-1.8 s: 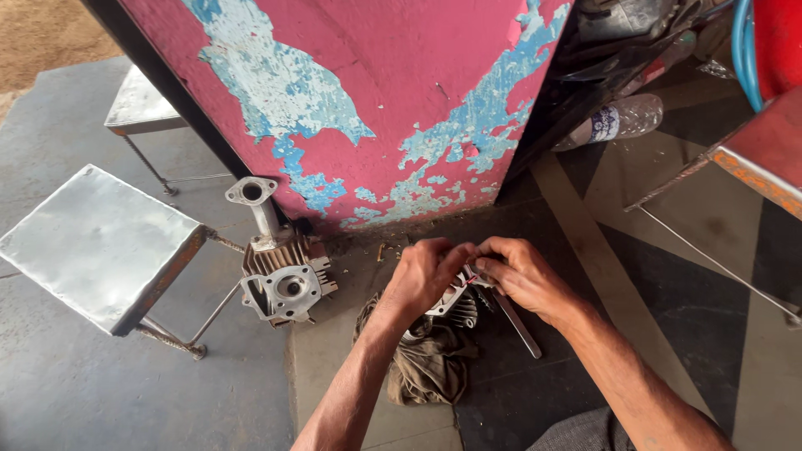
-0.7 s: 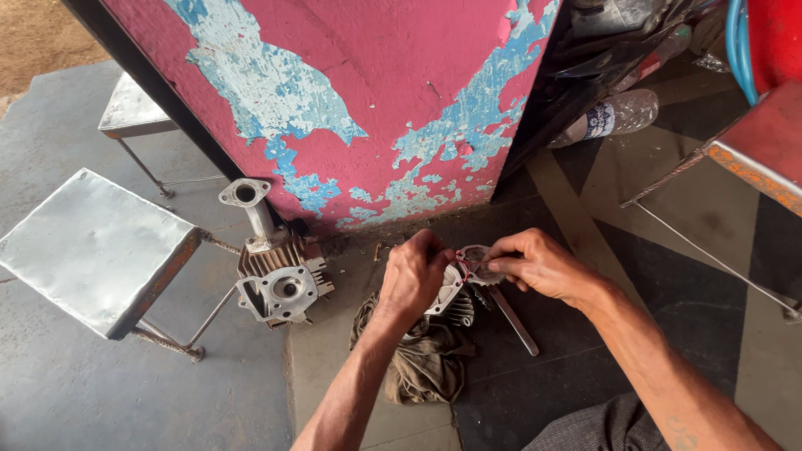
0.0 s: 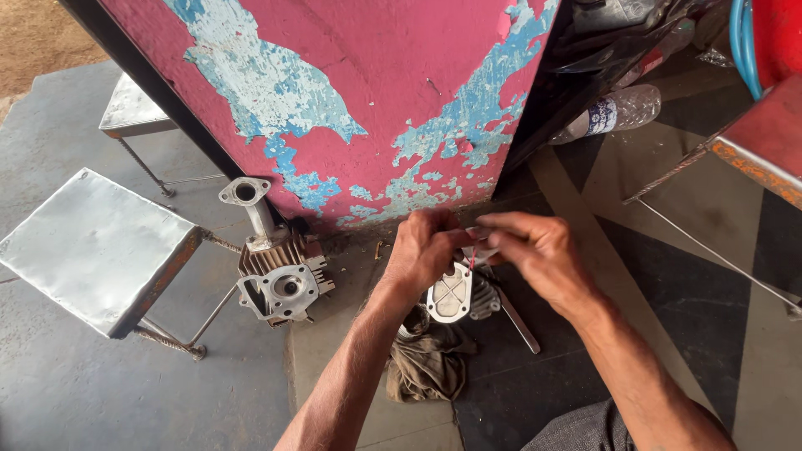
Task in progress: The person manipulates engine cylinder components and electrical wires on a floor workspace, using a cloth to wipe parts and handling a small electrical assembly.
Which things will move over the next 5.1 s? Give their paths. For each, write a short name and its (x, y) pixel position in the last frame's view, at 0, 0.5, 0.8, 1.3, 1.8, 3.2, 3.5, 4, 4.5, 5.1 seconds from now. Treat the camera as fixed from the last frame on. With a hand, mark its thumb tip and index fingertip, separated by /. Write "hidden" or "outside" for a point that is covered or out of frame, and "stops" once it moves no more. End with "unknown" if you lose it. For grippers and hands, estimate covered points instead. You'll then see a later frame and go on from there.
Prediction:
left hand: (466, 234)/(461, 242) (452, 232)/(451, 237) (450, 231)/(448, 235) (459, 230)/(452, 230) (465, 241)/(458, 237) (476, 260)/(473, 250) (472, 255)/(471, 247) (462, 247)/(455, 245) (453, 245)/(445, 240) (451, 236)/(448, 239)
right hand: (489, 241)/(478, 221) (505, 233)/(496, 237) (511, 230)/(502, 235) (490, 243)/(488, 242) (468, 259)/(464, 238) (491, 254)/(484, 242) (485, 257)/(480, 258) (486, 256)/(477, 248) (507, 252)/(496, 246) (465, 258)/(457, 250)

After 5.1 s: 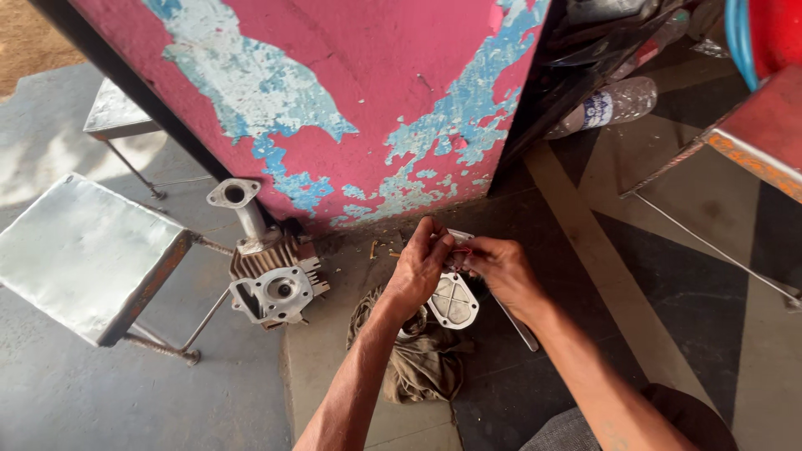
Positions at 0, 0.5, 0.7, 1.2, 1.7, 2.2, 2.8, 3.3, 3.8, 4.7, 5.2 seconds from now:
silver engine covers tied with red wire: (455, 284) (455, 287) (456, 288) (461, 301) (457, 301) (459, 302) (459, 301) (458, 305) (457, 304) (461, 305) (445, 289)
left hand: (448, 235)/(444, 238) (443, 237)/(443, 241) (445, 239)/(439, 238) (467, 250)/(457, 245) (472, 259)/(474, 248) (475, 262)/(474, 255) (466, 256)/(468, 250) (462, 257)/(464, 251) (462, 259)/(461, 254) (458, 260)/(457, 255) (399, 255)/(400, 246)
right hand: (462, 257)/(455, 249) (453, 268)/(455, 256) (467, 269)/(469, 249) (478, 257)/(470, 253) (479, 254)/(470, 249) (492, 253)/(485, 239) (484, 250)/(484, 245) (475, 249)/(475, 244) (474, 260)/(472, 250) (477, 264)/(472, 264) (541, 252)/(529, 241)

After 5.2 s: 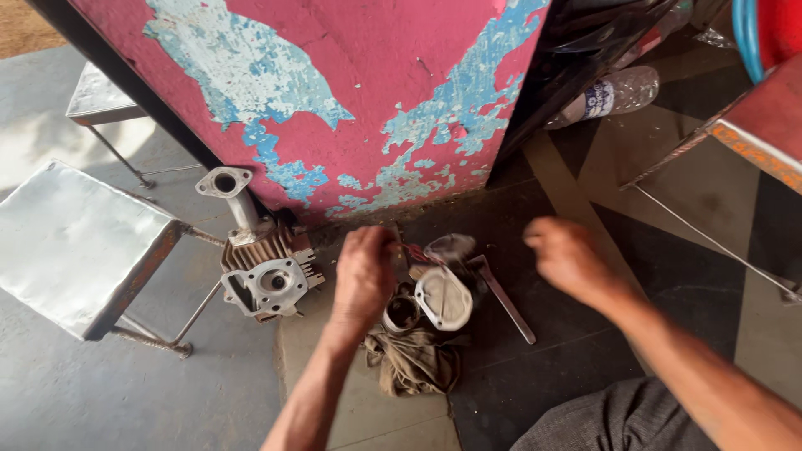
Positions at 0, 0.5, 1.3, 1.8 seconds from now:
left hand: (396, 249)/(397, 239) (422, 241)/(425, 244) (428, 241)/(423, 242) (433, 236)/(427, 235)
right hand: (539, 245)/(527, 234) (460, 251)/(455, 232) (455, 263)/(462, 266) (459, 264)/(467, 246)

